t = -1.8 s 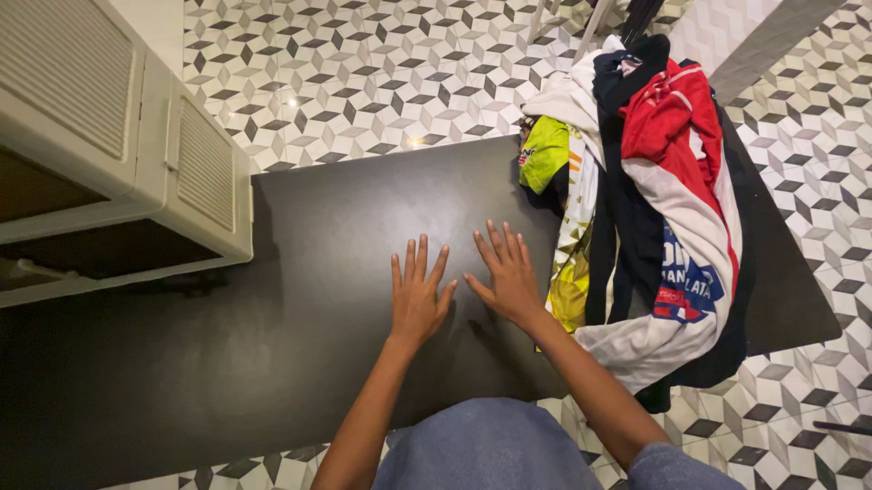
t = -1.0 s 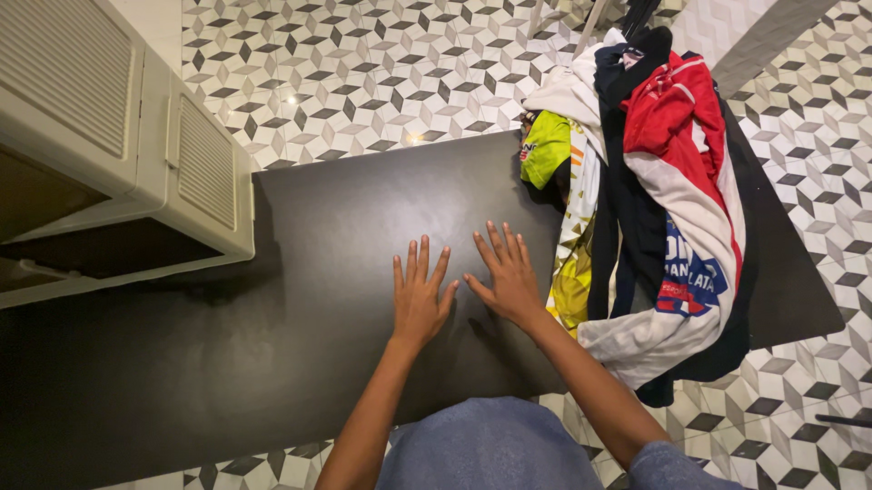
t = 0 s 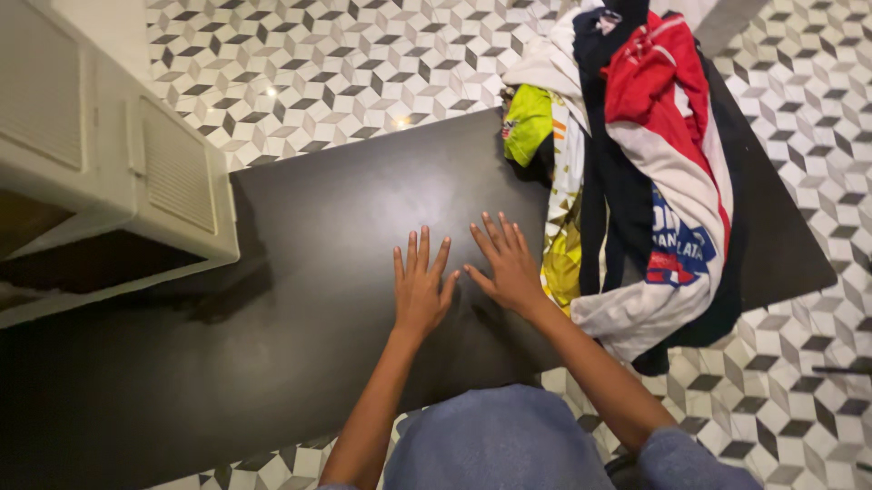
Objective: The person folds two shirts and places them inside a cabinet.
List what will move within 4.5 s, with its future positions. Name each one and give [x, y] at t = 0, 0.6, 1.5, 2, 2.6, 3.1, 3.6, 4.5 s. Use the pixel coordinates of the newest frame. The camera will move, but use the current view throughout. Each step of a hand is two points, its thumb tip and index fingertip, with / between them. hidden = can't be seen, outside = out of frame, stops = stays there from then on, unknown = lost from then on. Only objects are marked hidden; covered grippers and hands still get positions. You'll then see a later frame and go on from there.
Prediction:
red and white polo shirt: [676, 174] [676, 174] [686, 137] [530, 240] [438, 288] [429, 300] [426, 319] [398, 244]
left hand: [455, 273]/[446, 237] [524, 222]/[523, 186] [609, 151]/[602, 138] [401, 271]/[408, 254] [434, 334]/[407, 323] [453, 359]/[430, 355] [362, 363]/[367, 346] [352, 290]/[325, 269]
right hand: [467, 268]/[472, 224] [550, 210]/[549, 175] [679, 151]/[674, 129] [484, 262]/[471, 252] [499, 328]/[509, 302] [470, 348]/[464, 344] [515, 304]/[510, 287] [509, 216]/[523, 182]

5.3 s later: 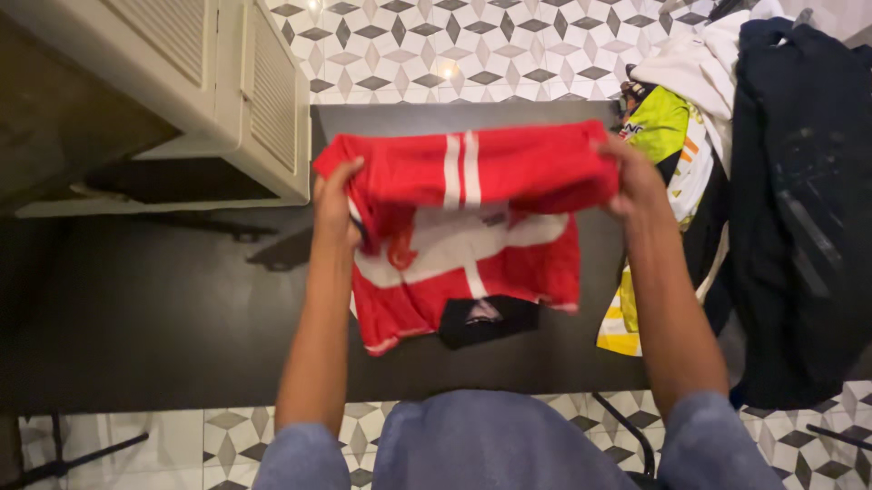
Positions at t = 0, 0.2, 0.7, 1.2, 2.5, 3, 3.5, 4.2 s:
red and white polo shirt: [463, 211] [470, 113] [468, 177] [470, 230] [471, 249] [461, 244] [461, 238] [468, 228]
left hand: [357, 159]/[351, 148] [316, 57]/[332, 43] [349, 255]/[368, 247] [372, 319]/[370, 321] [437, 305]/[413, 269] [417, 328]/[394, 288] [434, 219]/[413, 182] [474, 153]/[453, 113]
right hand: [593, 141]/[582, 123] [667, 43]/[655, 41] [602, 248]/[611, 208] [583, 299]/[594, 278] [523, 303]/[536, 272] [511, 327]/[529, 291] [517, 215]/[530, 182] [555, 145]/[572, 115]

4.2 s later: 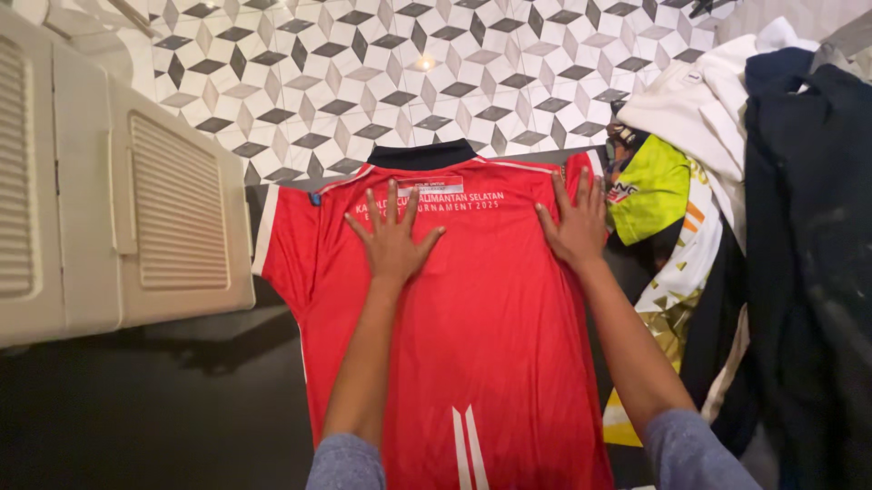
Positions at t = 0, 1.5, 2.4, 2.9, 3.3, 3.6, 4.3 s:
red and white polo shirt: [443, 316] [445, 297] [439, 297] [433, 295] [440, 299] stops
left hand: [442, 230]/[413, 185] [542, 237]/[523, 194] [494, 205]/[519, 193] [476, 212]/[484, 197] [484, 223]/[465, 192] [471, 228]/[470, 218] [487, 249]/[470, 206]
right hand: [537, 206]/[555, 170] [648, 188]/[653, 172] [522, 221]/[516, 189] [496, 270]/[521, 232] [482, 281]/[505, 251] [484, 282]/[496, 267] [495, 261]/[504, 236]

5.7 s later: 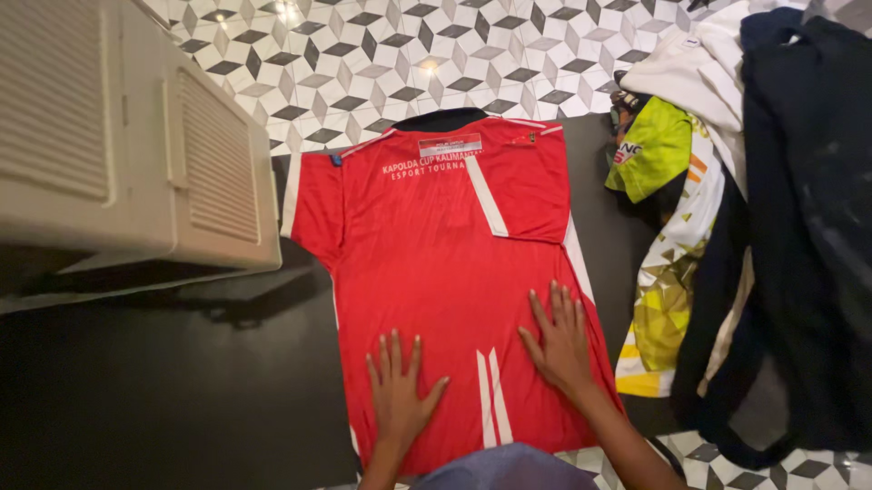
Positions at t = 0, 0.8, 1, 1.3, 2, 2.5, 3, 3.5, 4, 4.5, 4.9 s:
red and white polo shirt: [461, 272] [473, 288] [478, 289] [474, 289] [460, 291] [466, 290] [463, 277] [459, 271] stops
left hand: [447, 377]/[414, 335] [441, 417]/[403, 380] [433, 426]/[395, 398] [431, 430]/[392, 406] [413, 420]/[389, 378] [399, 352]/[379, 315] [379, 269]/[359, 240] [339, 225]/[298, 207] [332, 209]/[323, 211] [390, 252]/[370, 225] [388, 254]/[380, 227]
right hand: [520, 327]/[533, 287] [522, 395]/[535, 354] [541, 404]/[552, 364] [525, 407]/[535, 367] [451, 392]/[459, 355] [417, 341]/[423, 304] [382, 255]/[385, 218] [372, 234]/[373, 197] [376, 233]/[377, 197] [383, 202]/[400, 177] [384, 187]/[388, 170]

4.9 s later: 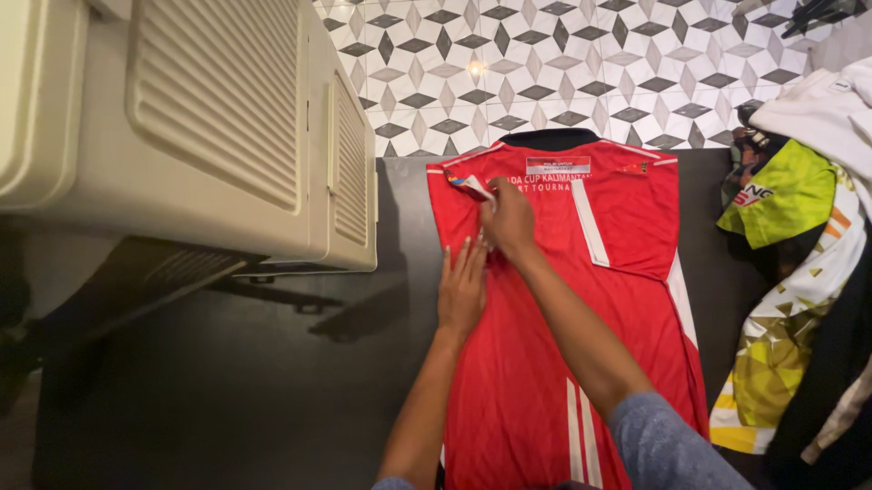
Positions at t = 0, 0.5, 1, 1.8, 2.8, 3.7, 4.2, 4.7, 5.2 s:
red and white polo shirt: [561, 295] [563, 297] [561, 296] [564, 294] [588, 324] [577, 317] [585, 328] [590, 332] [577, 321]
left hand: [485, 271]/[483, 243] [496, 270]/[490, 245] [504, 276]/[491, 242] [506, 278]/[495, 242] [476, 460]/[444, 433] [446, 464]/[434, 456] [510, 473]/[491, 442] [527, 480]/[496, 438] [547, 370]/[523, 328]
right hand: [487, 200]/[494, 182] [510, 205]/[523, 168] [506, 210]/[510, 185] [464, 205]/[472, 162] [606, 440]/[618, 405] [725, 437]/[736, 435] [667, 456]/[686, 430] [623, 463]/[642, 423] [608, 350]/[623, 314]

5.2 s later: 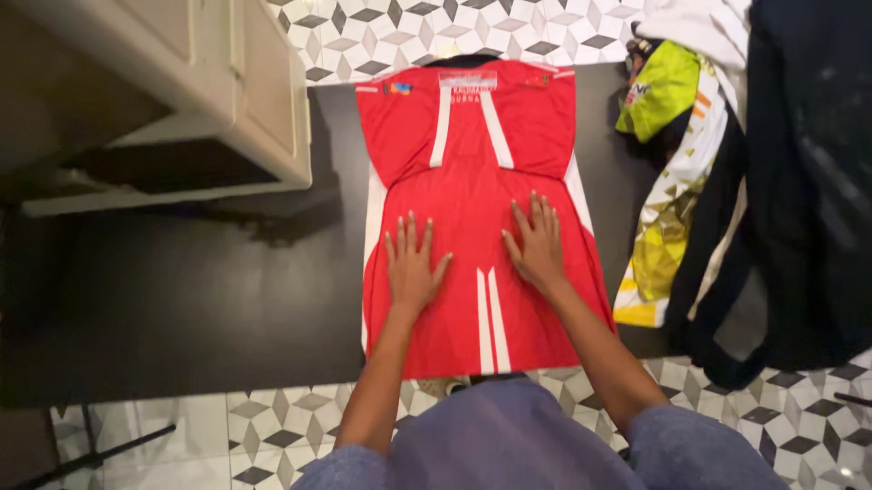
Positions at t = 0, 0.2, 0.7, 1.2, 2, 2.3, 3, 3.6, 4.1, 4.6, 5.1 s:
red and white polo shirt: [477, 211] [472, 216] [471, 207] [478, 206] [469, 210] [469, 208] [466, 195] [466, 195] [472, 202] [484, 207] [495, 218]
left hand: [451, 255]/[427, 220] [437, 211]/[410, 175] [430, 198]/[400, 164] [431, 315]/[396, 280] [430, 308]/[394, 274] [439, 226]/[408, 189] [430, 199]/[402, 161] [417, 191]/[397, 164] [387, 238]/[372, 223] [403, 247]/[397, 235] [472, 246]/[463, 226]
right hand: [504, 233]/[516, 200] [499, 188]/[512, 151] [500, 173]/[513, 132] [490, 284]/[502, 242] [483, 285]/[494, 246] [462, 206]/[475, 167] [393, 127]/[395, 87] [383, 123]/[392, 88] [367, 150]/[373, 139] [402, 126]/[406, 122] [461, 128]/[464, 126]

